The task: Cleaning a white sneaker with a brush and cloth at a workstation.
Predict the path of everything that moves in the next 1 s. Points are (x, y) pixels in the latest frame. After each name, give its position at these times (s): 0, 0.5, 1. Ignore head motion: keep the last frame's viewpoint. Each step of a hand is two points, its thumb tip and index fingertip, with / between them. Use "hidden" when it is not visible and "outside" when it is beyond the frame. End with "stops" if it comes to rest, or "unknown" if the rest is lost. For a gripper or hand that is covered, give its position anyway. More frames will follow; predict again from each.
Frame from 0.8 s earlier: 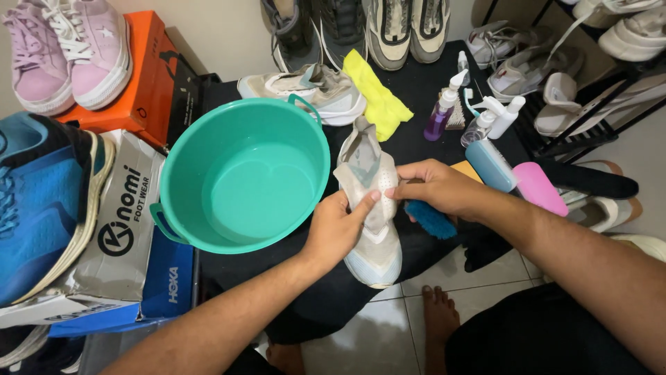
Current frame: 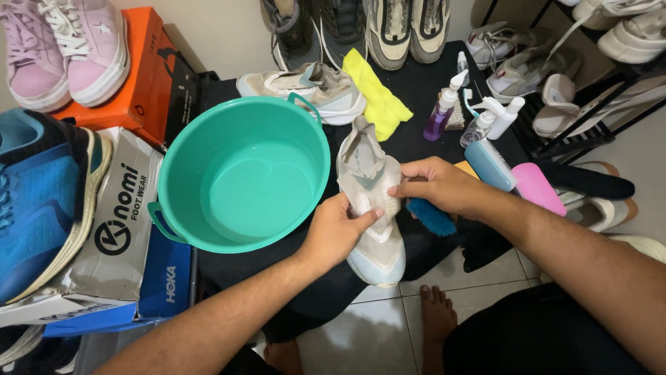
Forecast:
left hand: (383, 207)/(375, 203) (379, 204)/(374, 209) (365, 188)/(376, 205)

